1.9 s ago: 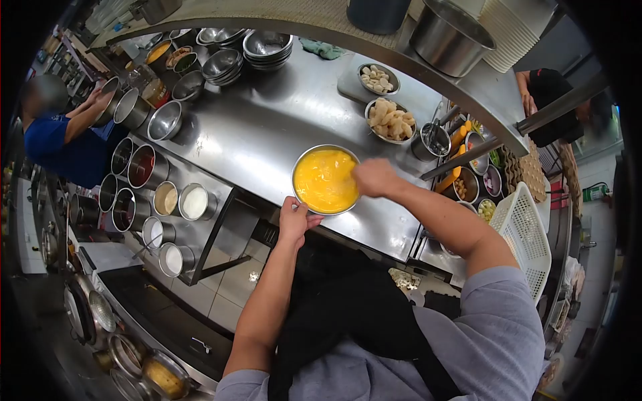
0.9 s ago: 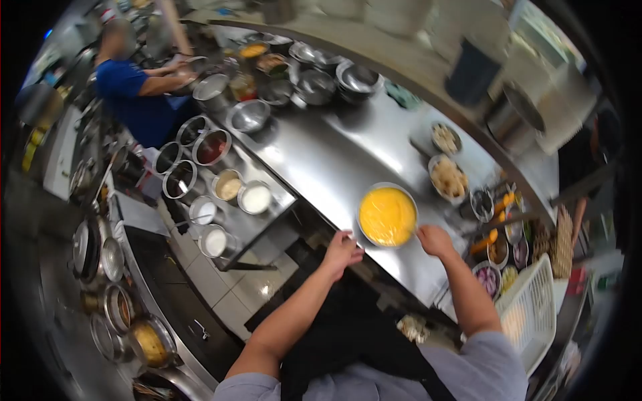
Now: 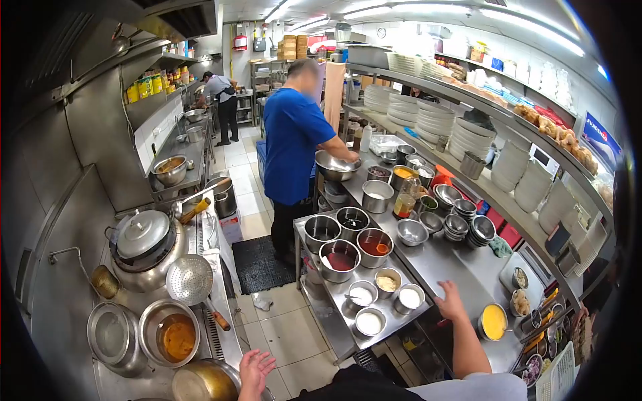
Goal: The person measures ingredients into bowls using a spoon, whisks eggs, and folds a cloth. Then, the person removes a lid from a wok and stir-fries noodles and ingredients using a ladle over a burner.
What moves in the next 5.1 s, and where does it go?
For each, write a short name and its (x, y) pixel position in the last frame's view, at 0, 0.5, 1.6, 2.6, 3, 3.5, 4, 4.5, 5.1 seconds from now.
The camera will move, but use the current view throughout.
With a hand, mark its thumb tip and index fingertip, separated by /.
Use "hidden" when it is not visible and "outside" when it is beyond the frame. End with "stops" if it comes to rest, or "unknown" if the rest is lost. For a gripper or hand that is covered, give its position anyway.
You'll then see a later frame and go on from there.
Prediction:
white cloth: (263, 302) (263, 302) (263, 302) (263, 302) (263, 302) (263, 302) (269, 288) (277, 271) (279, 280)
left hand: (256, 355)/(258, 351) (216, 289)/(216, 286) (138, 215)/(133, 218) (149, 250)/(148, 247) (143, 258)/(139, 260) unknown
right hand: (440, 298)/(445, 282) (375, 248)/(375, 235) (235, 183)/(229, 182) (255, 252)/(255, 251) (256, 279)/(255, 280) unknown

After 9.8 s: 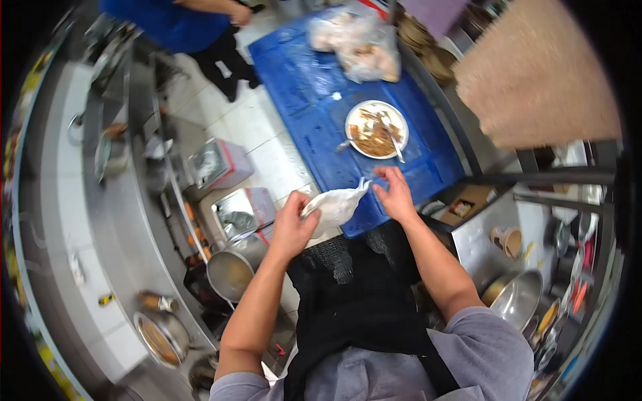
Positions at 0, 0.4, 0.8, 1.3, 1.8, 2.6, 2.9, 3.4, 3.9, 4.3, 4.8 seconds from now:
white cloth: (335, 207) (213, 256) (171, 342) (211, 347) (240, 384) outside outside outside outside outside outside
left hand: (318, 212)/(307, 207) (192, 274)/(197, 254) (212, 342)/(191, 321) (207, 351)/(205, 347) (234, 385)/(230, 383) outside outside outside outside outside outside
right hand: (377, 189)/(378, 175) (221, 267)/(215, 243) (142, 369)/(135, 358) (200, 340)/(194, 331) (239, 380)/(232, 377) outside outside (272, 363)/(268, 360) (281, 349)/(278, 346) (246, 388)/(239, 390) outside

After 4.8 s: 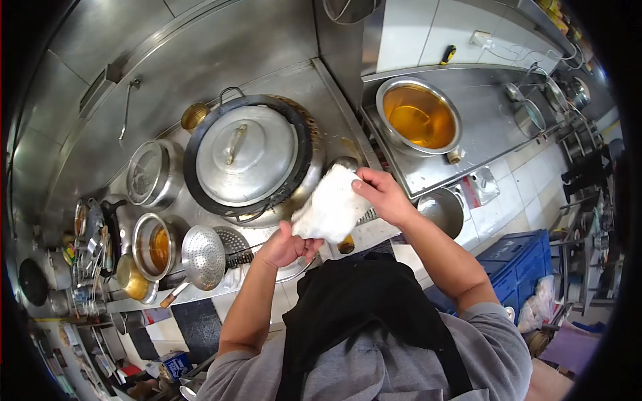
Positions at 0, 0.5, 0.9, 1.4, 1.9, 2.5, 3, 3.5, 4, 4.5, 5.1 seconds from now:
white cloth: (331, 206) (369, 198) (381, 214) (348, 212) (248, 151) (230, 131) (120, 250) (142, 295) (145, 288) (147, 313) (146, 310)
aluminum wok lid: (246, 154) (246, 154) (246, 154) (246, 154) (246, 154) (243, 150) (149, 229) (167, 262) (174, 260) (173, 286) (171, 279)
long metal ladle with wooden grip: (348, 165) (348, 165) (348, 165) (348, 165) (348, 165) (378, 200) (330, 141) (276, 187) (268, 164) (278, 141) (275, 156)
left hand: (280, 221)/(323, 229) (334, 197)/(340, 179) (362, 201)/(360, 194) (328, 206)/(325, 192) (249, 145)/(246, 144) (226, 140)/(218, 128) (129, 252)/(119, 241) (150, 296)/(137, 289) (155, 290)/(141, 280) (155, 315)/(141, 306) (154, 311)/(140, 303)
right hand: (352, 188)/(354, 194) (415, 190)/(398, 183) (401, 204)/(395, 199) (368, 192)/(348, 191) (381, 213)/(381, 194) (410, 244)/(414, 239) (356, 198)/(353, 167) (260, 220)/(257, 199) (288, 220)/(268, 183) (281, 191)/(272, 159) (286, 220)/(270, 180)

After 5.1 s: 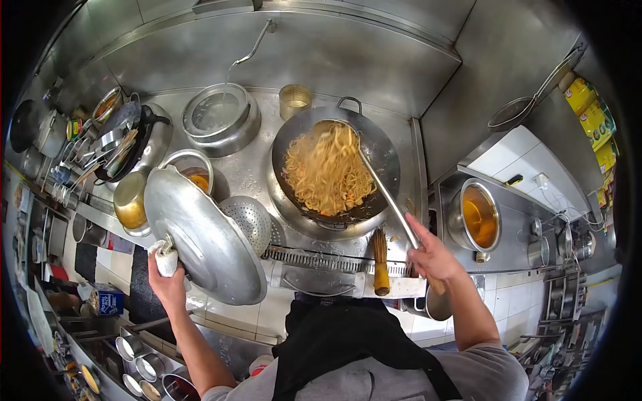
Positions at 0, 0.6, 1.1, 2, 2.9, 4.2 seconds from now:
white cloth: (166, 259) (175, 274) (189, 273) (173, 253) (182, 253) (184, 244)
aluminum wok lid: (204, 237) (211, 245) (221, 244) (213, 230) (224, 233) (222, 227)
long metal ladle with wooden grip: (381, 188) (357, 219) (444, 232) (393, 188) (383, 158) (402, 214)
left hand: (178, 266)/(161, 246) (189, 279)/(172, 260) (199, 279)/(180, 259) (186, 258)/(169, 243) (196, 260)/(180, 242) (197, 251)/(180, 232)
right hand: (408, 253)/(407, 215) (410, 263)/(393, 237) (462, 283)/(453, 252) (438, 245)/(427, 220) (424, 248)/(426, 209) (439, 293)/(433, 261)

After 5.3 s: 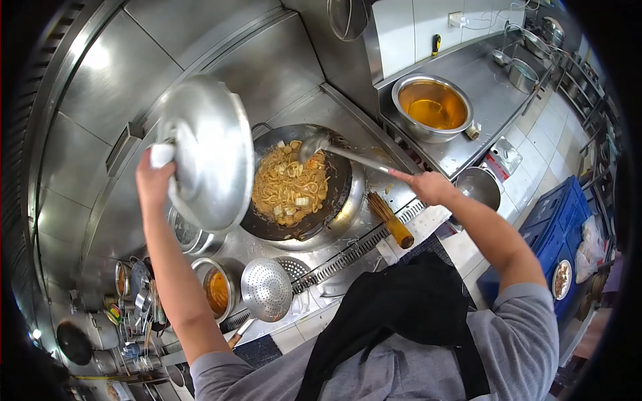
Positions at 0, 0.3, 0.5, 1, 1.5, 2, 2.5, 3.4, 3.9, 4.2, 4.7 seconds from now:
white cloth: (162, 154) (245, 153) (274, 162) (253, 192) (303, 297) (311, 295) stops
aluminum wok lid: (206, 153) (269, 172) (289, 182) (293, 177) (293, 177) (293, 177) (289, 178) (147, 223) (131, 249) (135, 248) (161, 253)
long metal ladle with wooden grip: (356, 157) (395, 177) (422, 186) (409, 189) (442, 131) (463, 123) (429, 105) (297, 127) (239, 52) (231, 35) (333, 157)
left hand: (171, 165)/(164, 150) (246, 165)/(237, 147) (272, 172)/(268, 157) (258, 193)/(249, 191) (307, 300)/(291, 296) (301, 281)/(288, 273) (284, 160)/(273, 160) (125, 246)/(134, 257) (106, 273)/(119, 281) (112, 271)/(124, 279) (137, 275)/(146, 284)
right hand: (416, 193)/(393, 173) (432, 239)/(429, 210) (450, 249)/(449, 221) (444, 237)/(437, 212) (484, 197)/(479, 167) (491, 164)/(485, 143) (462, 180)/(456, 141) (396, 194)/(364, 147) (350, 136)/(318, 72) (295, 89)/(285, 38) (376, 205)/(362, 176)

